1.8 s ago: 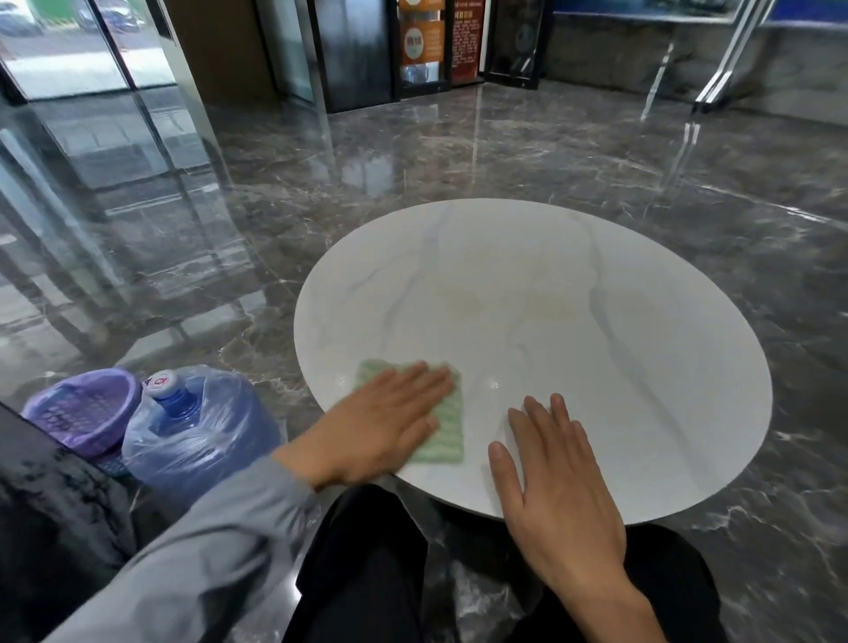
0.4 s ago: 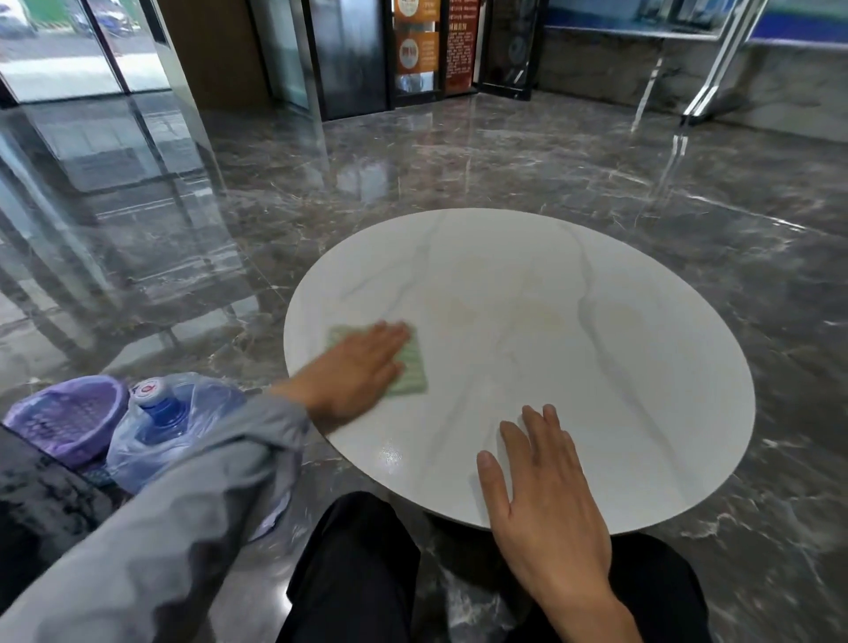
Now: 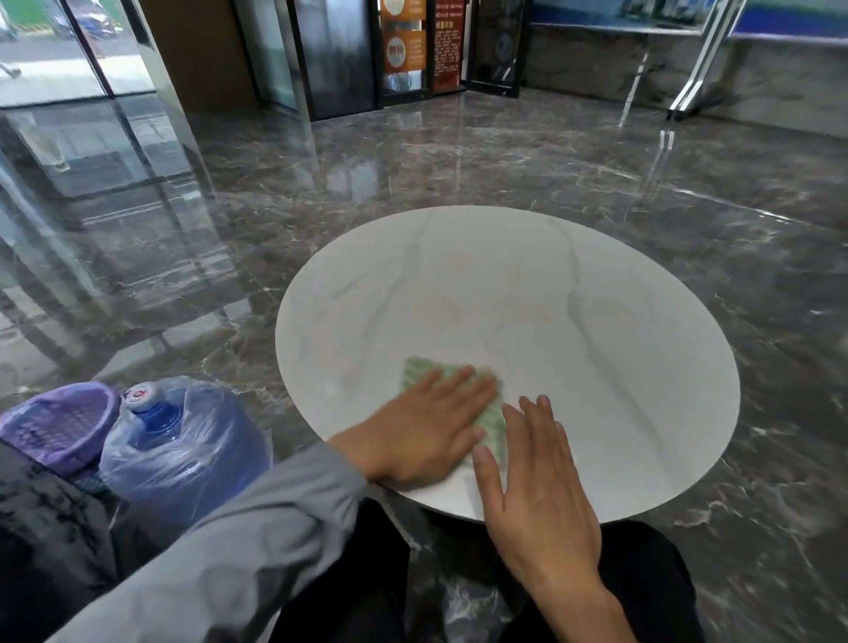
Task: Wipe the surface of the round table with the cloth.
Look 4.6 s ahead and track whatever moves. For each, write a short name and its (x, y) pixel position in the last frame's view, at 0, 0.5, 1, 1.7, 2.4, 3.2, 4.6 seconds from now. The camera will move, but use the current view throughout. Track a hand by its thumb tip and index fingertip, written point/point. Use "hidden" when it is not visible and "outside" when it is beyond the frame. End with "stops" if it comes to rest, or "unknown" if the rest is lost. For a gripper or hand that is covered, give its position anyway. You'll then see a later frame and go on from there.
green cleaning cloth: (453, 410) (336, 344) (319, 347) (319, 323) (313, 318) (338, 358) (432, 432)
left hand: (478, 428)/(489, 379) (365, 345)/(365, 314) (355, 349)/(350, 315) (344, 323)/(344, 294) (339, 318)/(335, 292) (365, 366)/(369, 325) (458, 451)/(472, 395)
right hand: (485, 446)/(510, 402) (480, 449)/(501, 419) (480, 458)/(498, 417) (478, 461)/(499, 427) (481, 463)/(503, 430) stops

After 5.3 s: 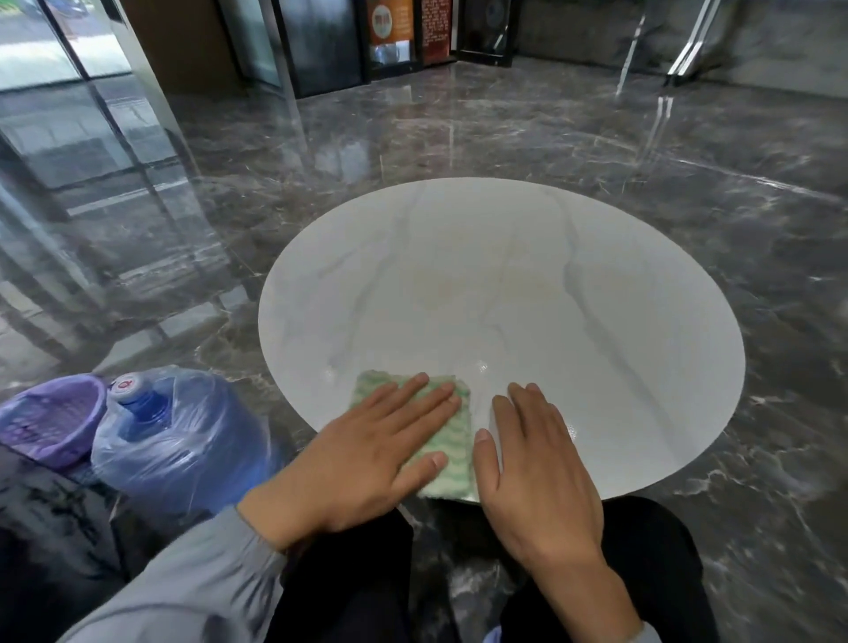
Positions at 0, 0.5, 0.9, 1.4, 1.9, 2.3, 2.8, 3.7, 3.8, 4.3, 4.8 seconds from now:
green cleaning cloth: (415, 431) (365, 380) (324, 341) (415, 430) (359, 329) (349, 318) (401, 409) (353, 352) (339, 331) (406, 419) (455, 372)
left hand: (442, 453)/(455, 390) (395, 397)/(400, 342) (355, 345)/(352, 303) (443, 453)/(454, 386) (391, 340)/(388, 298) (380, 323)/(371, 284) (429, 431)/(436, 363) (386, 366)/(380, 316) (373, 340)/(361, 299) (449, 438)/(439, 374) (481, 383)/(476, 323)
right hand: (488, 434)/(502, 406) (488, 434)/(504, 411) (486, 434)/(503, 409) (486, 437)/(503, 407) (488, 439)/(505, 410) (490, 439)/(506, 409) (488, 439)/(506, 408) (487, 436)/(505, 410) (488, 436)/(506, 411) (488, 431)/(503, 411) (499, 410)/(510, 363)

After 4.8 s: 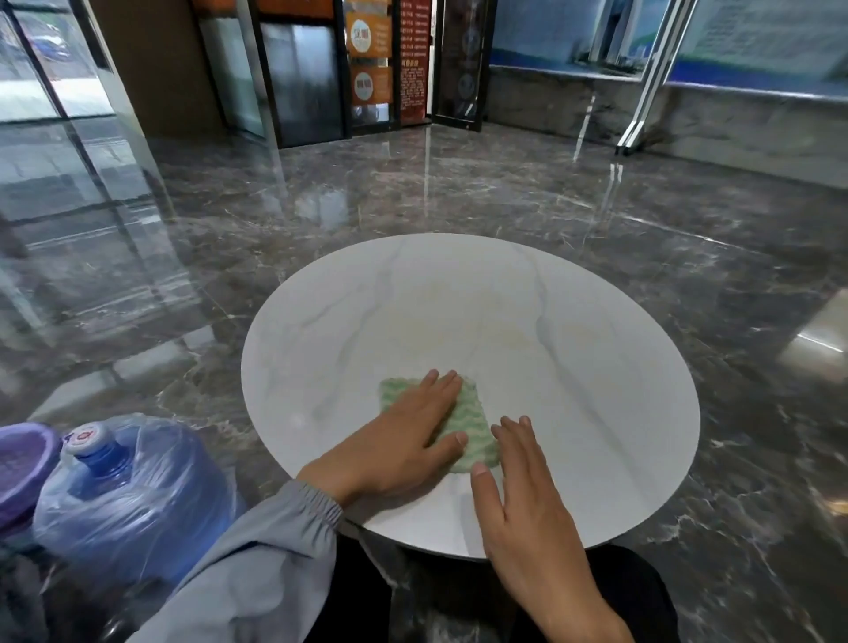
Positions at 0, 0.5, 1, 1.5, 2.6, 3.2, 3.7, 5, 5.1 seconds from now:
green cleaning cloth: (439, 423) (435, 419) (458, 370) (562, 351) (432, 337) (423, 304) (514, 326) (504, 317) (569, 317)
left hand: (464, 434)/(458, 375) (377, 403)/(375, 410) (379, 412)/(376, 418) (380, 415)/(375, 421) (374, 414)/(373, 414) (361, 413)/(365, 414) (380, 413)/(377, 413) (430, 386)/(424, 379) (430, 386)/(425, 379)
right hand: (483, 462)/(492, 414) (400, 432)/(392, 387) (422, 378)/(427, 341) (532, 357)/(538, 330) (407, 340)/(403, 314) (402, 309)/(399, 289) (493, 330)/(489, 306) (483, 317)/(479, 296) (544, 318)/(544, 297)

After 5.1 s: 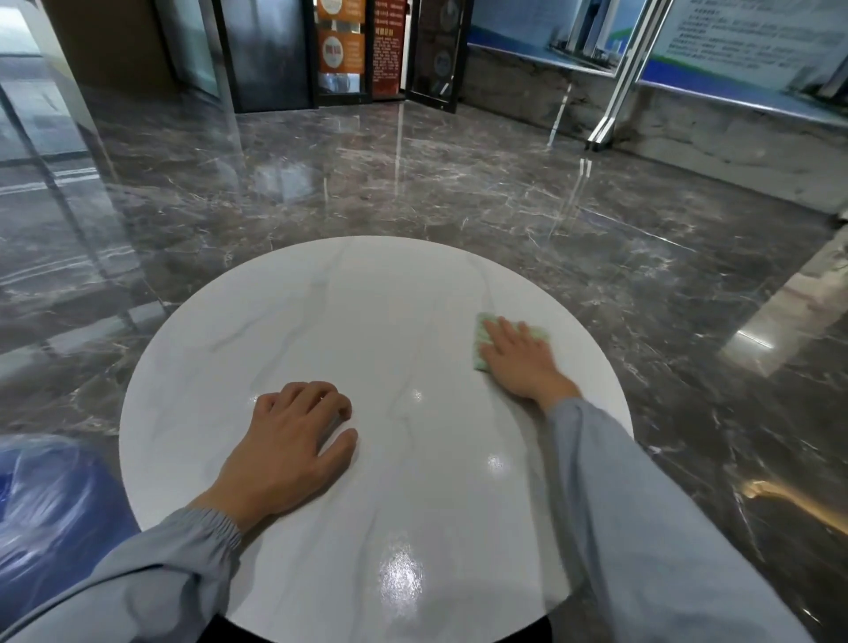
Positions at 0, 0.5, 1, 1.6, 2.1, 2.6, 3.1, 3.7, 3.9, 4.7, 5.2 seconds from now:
green cleaning cloth: (513, 345) (542, 317) (323, 316) (534, 298) (328, 285) (461, 284) (476, 265) (281, 273) (382, 260) (335, 251) (426, 265)
left hand: (347, 434)/(344, 423) (343, 427)/(338, 408) (342, 424)/(339, 404) (334, 389)/(334, 373) stops
right hand: (486, 346)/(490, 321) (517, 318)/(523, 300) (301, 319)/(298, 297) (511, 298)/(520, 284) (302, 290)/(300, 270) (439, 286)/(444, 269) (454, 268)/(460, 255) (264, 277)/(254, 259) (361, 263)/(361, 247) (312, 257)/(310, 241) (402, 267)/(406, 252)

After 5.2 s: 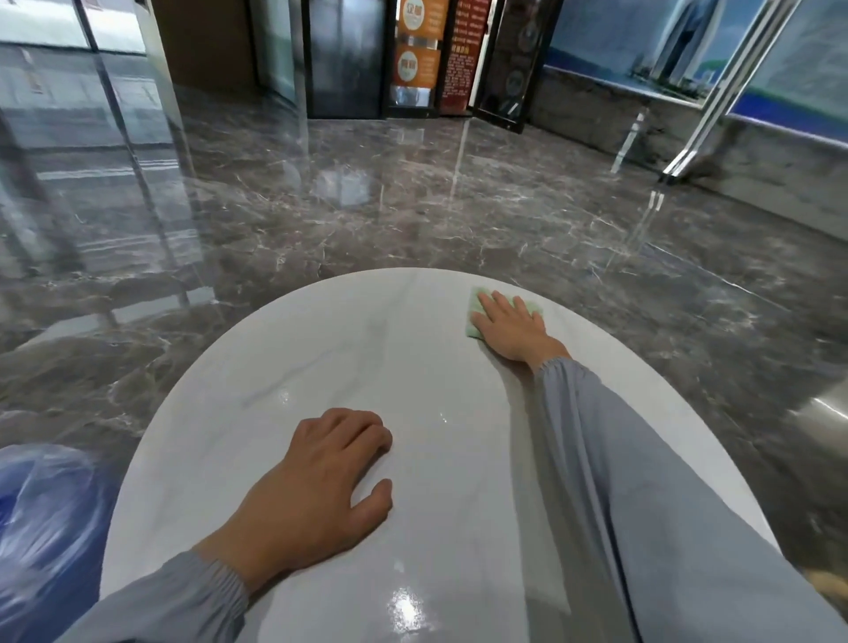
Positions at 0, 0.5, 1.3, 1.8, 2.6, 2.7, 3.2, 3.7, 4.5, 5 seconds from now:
green cleaning cloth: (505, 316) (590, 339) (567, 335) (476, 298) (555, 313) (571, 321) (316, 306) (369, 308) (359, 357) (459, 346)
left hand: (385, 486)/(385, 460) (390, 486)/(388, 460) (388, 485)/(384, 461) (388, 486)/(385, 461) (387, 490)/(386, 464) (388, 490)/(387, 464) (371, 470)/(379, 466) (269, 569)/(279, 555) (271, 580)/(272, 567) (258, 574)/(260, 571)
right hand: (477, 316)/(482, 296) (558, 336)/(567, 319) (540, 334)/(547, 315) (451, 298)/(453, 279) (538, 307)/(550, 299) (554, 312)/(567, 306) (287, 316)/(283, 292) (340, 314)/(346, 289) (321, 370)/(322, 335) (430, 352)/(438, 323)

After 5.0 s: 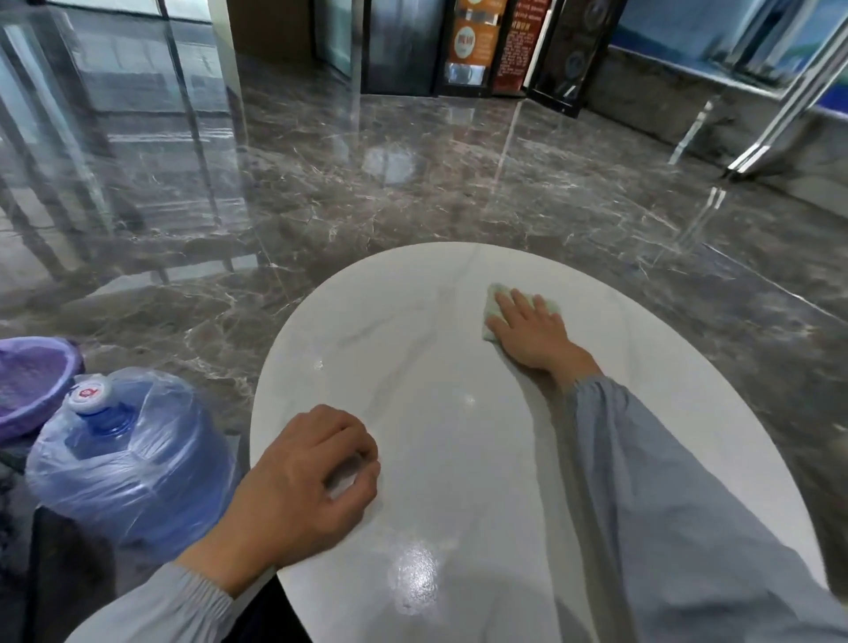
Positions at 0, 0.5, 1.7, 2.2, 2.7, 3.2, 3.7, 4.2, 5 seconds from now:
green cleaning cloth: (521, 316) (431, 357) (699, 368) (397, 337) (700, 394) (549, 377) (640, 420) (452, 488) (589, 524)
left hand: (369, 465)/(371, 463) (374, 477)/(377, 469) (400, 483)/(405, 453) (399, 479)/(405, 451) (394, 477)/(403, 456) (388, 465)/(392, 451) (371, 444)/(372, 423) (383, 461)/(385, 438) (391, 472)/(389, 459)
right hand: (495, 318)/(502, 294) (407, 368)/(402, 331) (675, 366)/(687, 351) (371, 352)/(364, 320) (669, 392)/(677, 367) (514, 380)/(515, 346) (610, 422)/(616, 386) (414, 516)/(411, 448) (548, 546)/(544, 476)

